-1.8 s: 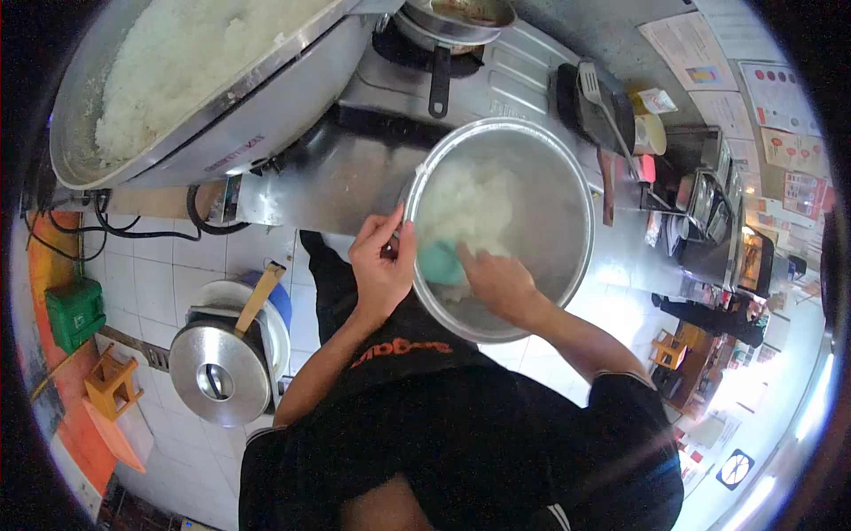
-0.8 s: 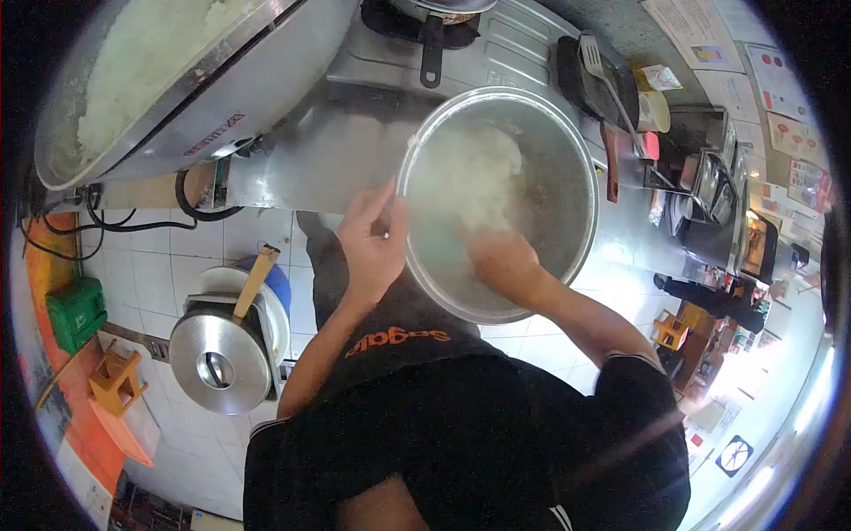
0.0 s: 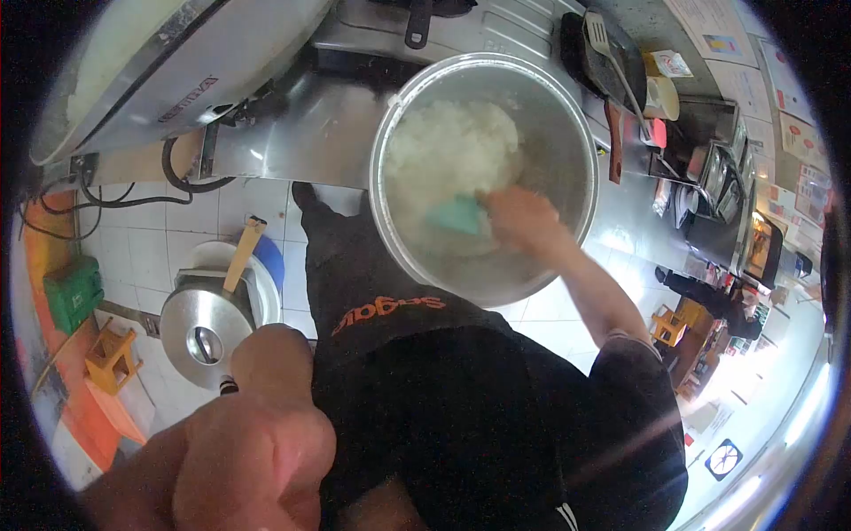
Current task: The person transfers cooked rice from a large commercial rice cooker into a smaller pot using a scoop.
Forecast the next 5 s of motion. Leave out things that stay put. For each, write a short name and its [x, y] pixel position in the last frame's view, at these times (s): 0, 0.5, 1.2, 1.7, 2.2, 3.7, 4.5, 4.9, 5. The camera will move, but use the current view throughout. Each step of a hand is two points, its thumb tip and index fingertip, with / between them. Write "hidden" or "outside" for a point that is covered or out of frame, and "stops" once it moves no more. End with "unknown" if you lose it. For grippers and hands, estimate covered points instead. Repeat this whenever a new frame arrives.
teal plastic scoop: [459, 215] [426, 149] [496, 152] [503, 261] [556, 191] [586, 407] [677, 297] [729, 106] hidden
left hand: outside [363, 147]/[340, 120] [371, 164]/[374, 163] [374, 158]/[377, 162] [374, 158]/[373, 163] [361, 342]/[362, 326] [366, 354]/[377, 346] [249, 290]/[215, 259] [160, 217]/[113, 204]
right hand: [505, 219]/[485, 199] [475, 166]/[459, 133] [516, 185]/[521, 154] [534, 269]/[516, 233] [559, 248]/[566, 248] [551, 426]/[549, 416] [643, 289]/[624, 284] [684, 147]/[661, 104] unknown

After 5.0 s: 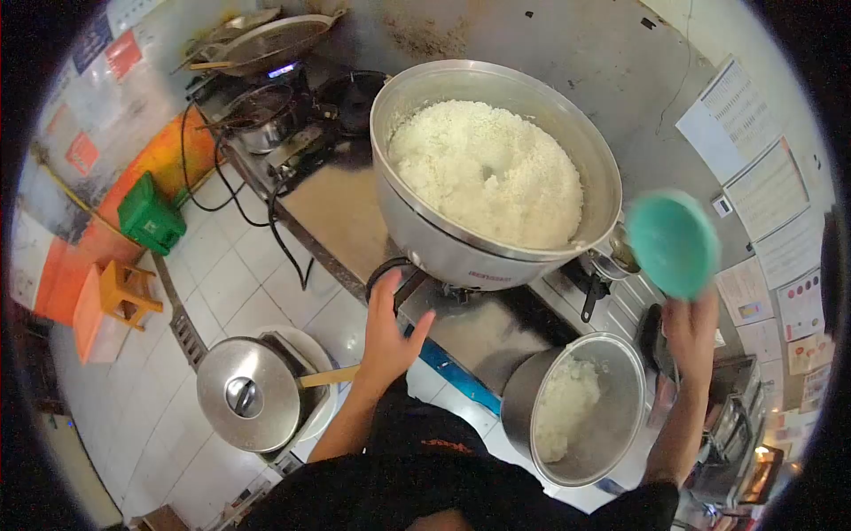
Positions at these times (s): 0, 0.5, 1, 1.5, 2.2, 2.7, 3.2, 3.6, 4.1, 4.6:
teal plastic scoop: [673, 247] [474, 162] [467, 169] [507, 160] [589, 162] [631, 178] [588, 407] [579, 429] [554, 405] [546, 421]
left hand: [432, 320]/[407, 278] [449, 259]/[383, 202] [449, 259]/[388, 203] [450, 266]/[389, 209] [487, 343]/[476, 334] [504, 359]/[498, 350] [525, 369]/[520, 369] [543, 387]/[542, 375] stops
right hand: [676, 287]/[677, 265] [493, 160]/[508, 163] [471, 180]/[490, 173] [509, 177]/[534, 166] [582, 178]/[592, 192] [617, 187]/[624, 207] [594, 427]/[606, 422] [590, 440]/[595, 440] [567, 419]/[573, 413] [562, 437]/[566, 431]

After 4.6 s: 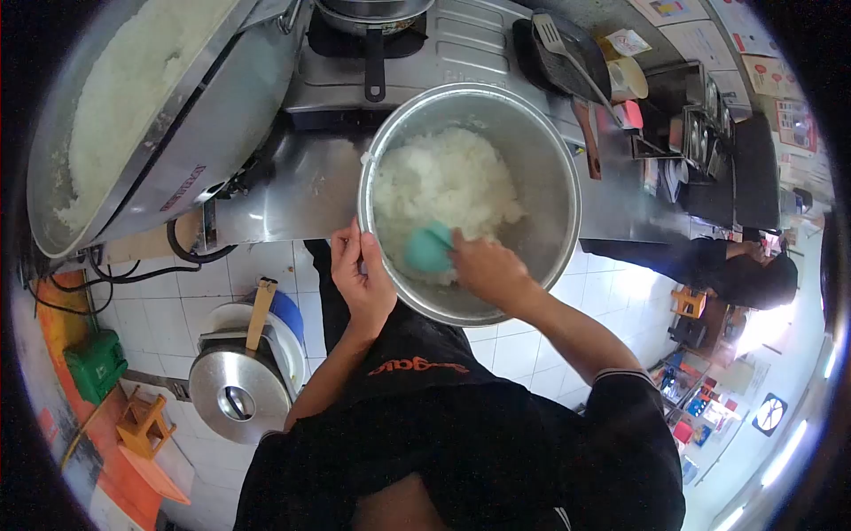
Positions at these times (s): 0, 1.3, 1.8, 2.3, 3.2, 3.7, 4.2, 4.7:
teal plastic scoop: [432, 248] [513, 135] [153, 53] [150, 95] [112, 56] [92, 61] hidden [533, 216]
left hand: [369, 237]/[365, 213] [254, 240]/[217, 222] [140, 222]/[79, 247] [139, 229]/[97, 237] [141, 231]/[80, 250] [165, 276]/[133, 274] [149, 289]/[135, 226] [202, 281]/[195, 145]
right hand: [466, 259]/[470, 244] [549, 184]/[532, 146] [170, 29]/[178, 23] [153, 88]/[165, 70] [120, 59]/[120, 44] [93, 81]/[105, 81] [104, 45]/[122, 46] [545, 209]/[540, 183]

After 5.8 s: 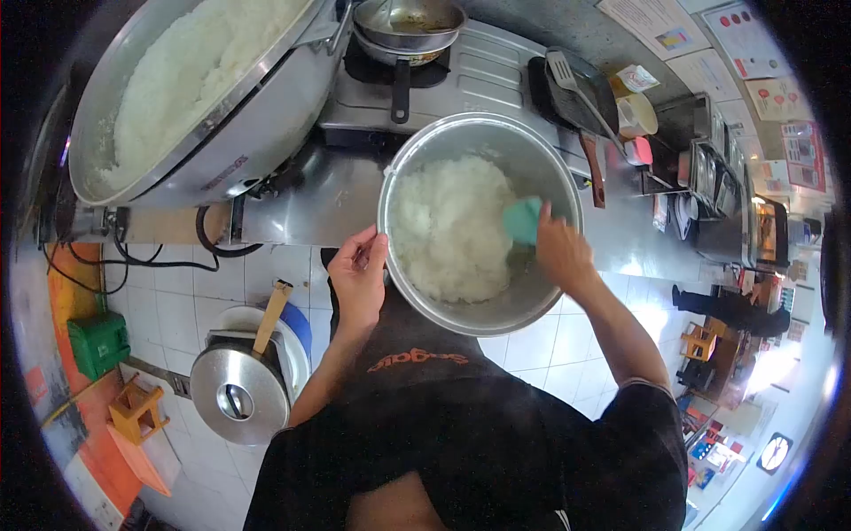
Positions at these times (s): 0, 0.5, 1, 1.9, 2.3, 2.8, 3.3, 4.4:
teal plastic scoop: [524, 220] [500, 253] [426, 186] [520, 156] [181, 13] [177, 55] [171, 101] [508, 175]
left hand: [379, 239]/[376, 227] [381, 238]/[380, 231] [381, 235]/[379, 230] [263, 225]/[253, 210] [169, 201]/[102, 207] [169, 204]/[116, 200] [168, 203]/[117, 204] [292, 282]/[288, 266]
right hand: [541, 239]/[543, 219] [523, 252]/[522, 241] [454, 199]/[453, 171] [565, 188]/[555, 152] [195, 3]/outside [183, 43]/[188, 35] [180, 89]/[177, 75] [509, 171]/[490, 148]

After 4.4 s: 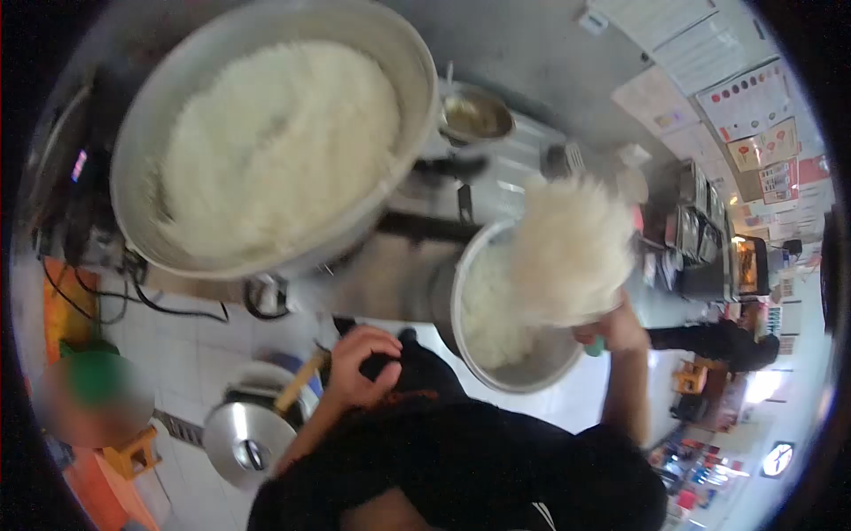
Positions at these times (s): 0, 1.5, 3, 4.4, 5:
teal plastic scoop: [578, 295] [546, 378] [510, 286] [503, 295] [520, 311]
left hand: [396, 365]/[393, 353] [620, 418]/[622, 397] [455, 335]/[453, 334] [452, 328]/[448, 330] [451, 327]/[446, 326]
right hand: [580, 293]/[566, 274] [541, 383]/[536, 386] [529, 292]/[524, 267] [523, 295]/[516, 270] [535, 323]/[533, 293]

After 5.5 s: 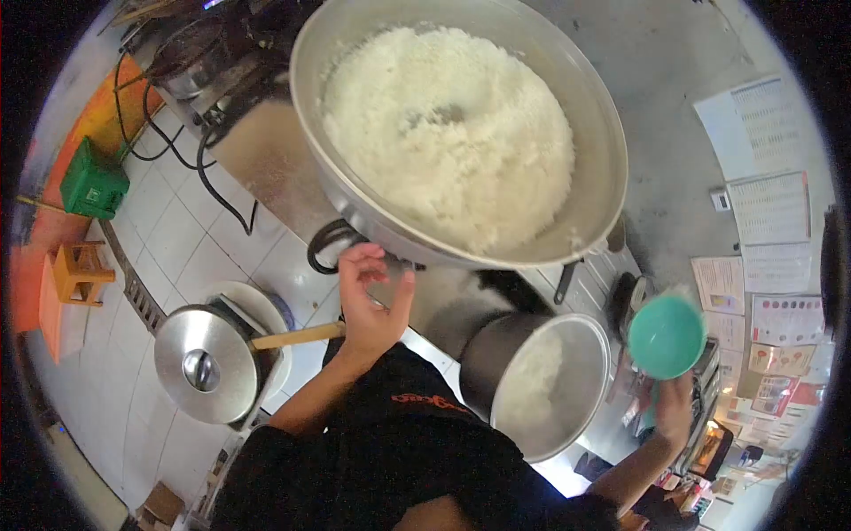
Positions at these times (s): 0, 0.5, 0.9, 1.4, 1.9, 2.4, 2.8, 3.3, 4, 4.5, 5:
teal plastic scoop: [666, 340] [466, 111] [468, 149] [462, 169] [567, 122] [627, 401] [601, 388] [526, 121] [418, 144] [445, 157] [558, 127]
left hand: [412, 277]/[380, 247] [433, 264]/[331, 196] [430, 256]/[328, 195] [424, 263]/[353, 225] [428, 263]/[341, 213] [405, 242]/[354, 207] [425, 263]/[373, 237] [418, 260]/[318, 188] [338, 193]/[346, 191] [321, 177]/[366, 170] [419, 274]/[331, 241]
right hand: [663, 365]/[658, 353] [500, 107]/[499, 102] [499, 145]/[507, 147] [480, 181]/[488, 180] [560, 154]/[552, 166] [614, 422]/[634, 399] [594, 415]/[608, 406] [563, 143]/[567, 132] [445, 150]/[457, 148] [474, 171]/[474, 169] [570, 143]/[570, 148]

